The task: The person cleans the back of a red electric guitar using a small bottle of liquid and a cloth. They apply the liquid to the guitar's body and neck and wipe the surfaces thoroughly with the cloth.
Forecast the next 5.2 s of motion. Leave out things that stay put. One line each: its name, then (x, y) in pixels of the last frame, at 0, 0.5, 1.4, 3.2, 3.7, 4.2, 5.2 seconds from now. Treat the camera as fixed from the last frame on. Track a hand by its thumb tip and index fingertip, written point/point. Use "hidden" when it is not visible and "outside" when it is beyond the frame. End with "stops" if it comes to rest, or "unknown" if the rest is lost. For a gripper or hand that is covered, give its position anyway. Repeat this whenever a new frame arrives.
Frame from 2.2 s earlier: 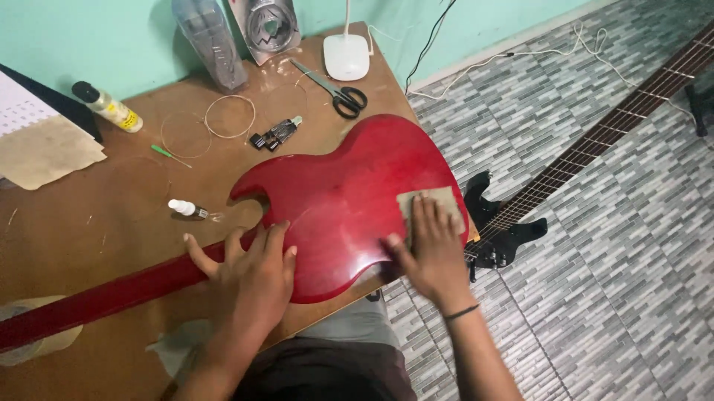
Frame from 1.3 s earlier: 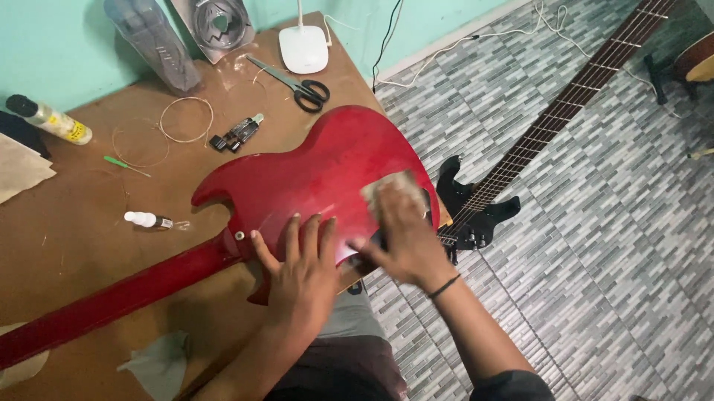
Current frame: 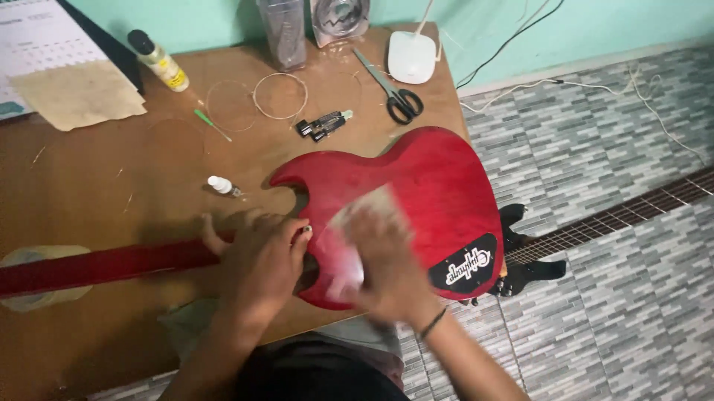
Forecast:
small beige cloth: (370, 211) (366, 198) (365, 258) (414, 193) (432, 152) (431, 138) (301, 163)
red electric guitar: (363, 214) (358, 220) (364, 222) (366, 223) (356, 230) stops
left hand: (315, 234)/(307, 220) (288, 245)/(292, 224) (314, 257)/(327, 232) outside (328, 271)/(334, 234) (310, 236)/(308, 233) (301, 238)/(263, 226)
right hand: (332, 295)/(345, 223) (324, 268)/(339, 197) (306, 333)/(341, 256) (384, 240)/(399, 185) (398, 188)/(424, 146) (401, 159)/(430, 125) (290, 201)/(293, 150)

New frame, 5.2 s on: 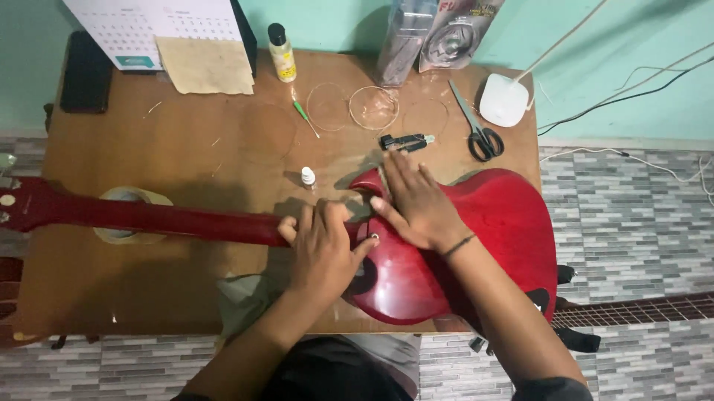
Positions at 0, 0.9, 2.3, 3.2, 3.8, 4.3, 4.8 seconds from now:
small beige cloth: (388, 174) (413, 170) (547, 220) (545, 244) (479, 221) (427, 244) (396, 277)
left hand: (369, 243)/(346, 223) (375, 243)/(365, 244) (376, 246)/(364, 247) (381, 238)/(366, 250) (393, 246)/(369, 248) (339, 245)/(346, 230) (350, 253)/(363, 239)
right hand: (371, 206)/(382, 160) (394, 189)/(405, 166) (501, 247)/(538, 219) (488, 263)/(524, 226) (425, 251)/(456, 209) (368, 285)/(408, 234) (322, 326)/(375, 267)

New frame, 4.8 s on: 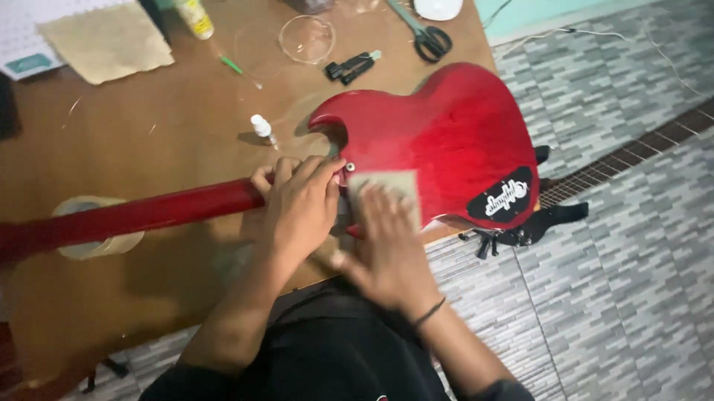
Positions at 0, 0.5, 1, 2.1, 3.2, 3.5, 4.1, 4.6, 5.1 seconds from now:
small beige cloth: (385, 194) (424, 203) (502, 173) (484, 136) (478, 57) (382, 102) (331, 112) (301, 121) (299, 122)
red electric guitar: (397, 158) (406, 153) (405, 151) (407, 143) (407, 150) (406, 151) (395, 153) (388, 157) (389, 157)
left hand: (333, 183)/(341, 167) (362, 173)/(352, 161) (352, 163)/(353, 160) (354, 163)/(353, 157) (356, 162)/(361, 159) (355, 162)/(354, 171) (326, 187)/(307, 158) stops
right hand: (329, 262)/(362, 192) (358, 253)/(408, 202) (449, 198)/(495, 163) (445, 195)/(461, 133) (444, 85)/(470, 55) (354, 172)/(355, 116) (341, 165)/(326, 148) (316, 143)/(304, 134) (309, 123)/(287, 118)

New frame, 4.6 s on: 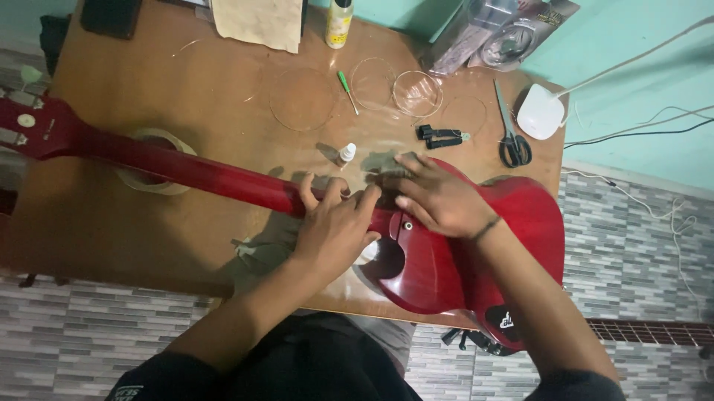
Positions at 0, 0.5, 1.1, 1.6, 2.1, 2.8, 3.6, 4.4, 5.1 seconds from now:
small beige cloth: (393, 174) (388, 172) (432, 171) (430, 175) (431, 230) (406, 270) (476, 305) (545, 214) (474, 276)
left hand: (372, 233)/(373, 194) (372, 234)/(372, 198) (374, 235)/(372, 207) (377, 240)/(378, 207) (379, 241)/(380, 210) (373, 241)/(376, 217) (389, 243)/(386, 209) (385, 229)/(392, 220) (374, 233)/(381, 212)
right hand: (396, 200)/(386, 184) (396, 177)/(380, 163) (436, 164)/(426, 157) (436, 185)/(430, 154) (436, 249)/(439, 209) (377, 295)/(389, 275) (464, 317)/(489, 295) (540, 220)/(561, 210) (461, 279)/(459, 268)

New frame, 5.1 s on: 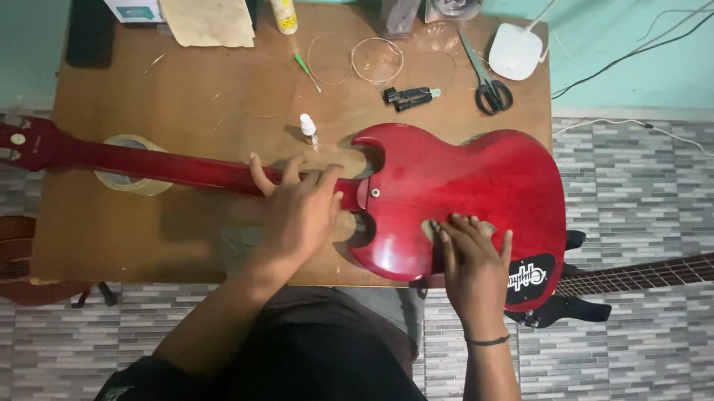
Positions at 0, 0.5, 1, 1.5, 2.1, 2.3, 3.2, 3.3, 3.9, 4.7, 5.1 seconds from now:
small beige cloth: (455, 231) (445, 233) (385, 261) (324, 227) (321, 181) (336, 185) (345, 191) (312, 176) (300, 186) (296, 184) (291, 183)
red electric guitar: (426, 203) (426, 203) (426, 203) (426, 203) (415, 202) (410, 200) (396, 202) (396, 202) (408, 202) (415, 202) (414, 204)
left hand: (338, 200)/(340, 177) (375, 244)/(380, 225) (377, 283)/(381, 253) (317, 238)/(325, 206) (298, 204)/(298, 168) (290, 204)/(287, 170) (304, 200)/(316, 172) (323, 196)/(338, 179) (349, 231)/(337, 174) (343, 218)/(338, 172) (337, 233)/(334, 184)
right hand: (441, 235)/(440, 226) (457, 230)/(463, 201) (404, 273)/(426, 237) (343, 241)/(334, 202) (318, 213)/(332, 173) (310, 234)/(344, 185) (296, 254)/(317, 184) (319, 248)/(333, 180) (380, 234)/(386, 192) (379, 219)/(391, 189) (376, 217)/(387, 189)

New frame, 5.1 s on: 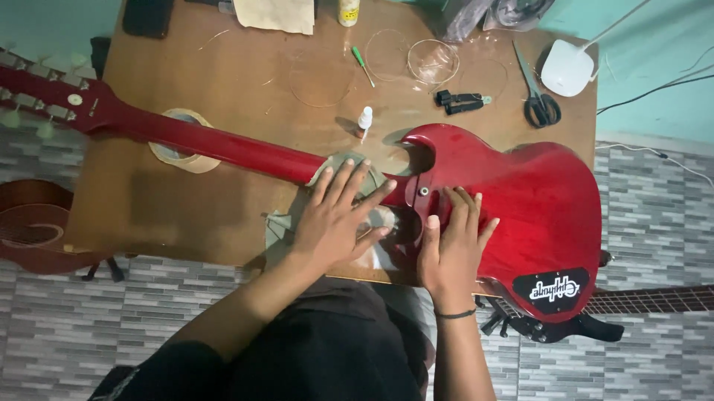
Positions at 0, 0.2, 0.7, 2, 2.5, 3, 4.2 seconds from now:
small beige cloth: (348, 175) (342, 174) (334, 177) (280, 155) (247, 151) (234, 147) (214, 142)
red electric guitar: (473, 207) (472, 206) (470, 208) (446, 195) (434, 195) (434, 202) (438, 198)
left hand: (390, 229)/(391, 180) (395, 220)/(404, 175) (362, 199)/(374, 170) (322, 171)/(320, 157) (296, 160)/(291, 148) (277, 167)/(278, 141) (273, 175)/(253, 126)
right hand: (435, 217)/(445, 190) (433, 216)/(440, 191) (434, 216)/(433, 193) (328, 160)/(329, 134) (320, 158)/(326, 132) (333, 159)/(329, 138) (321, 125)/(297, 117)

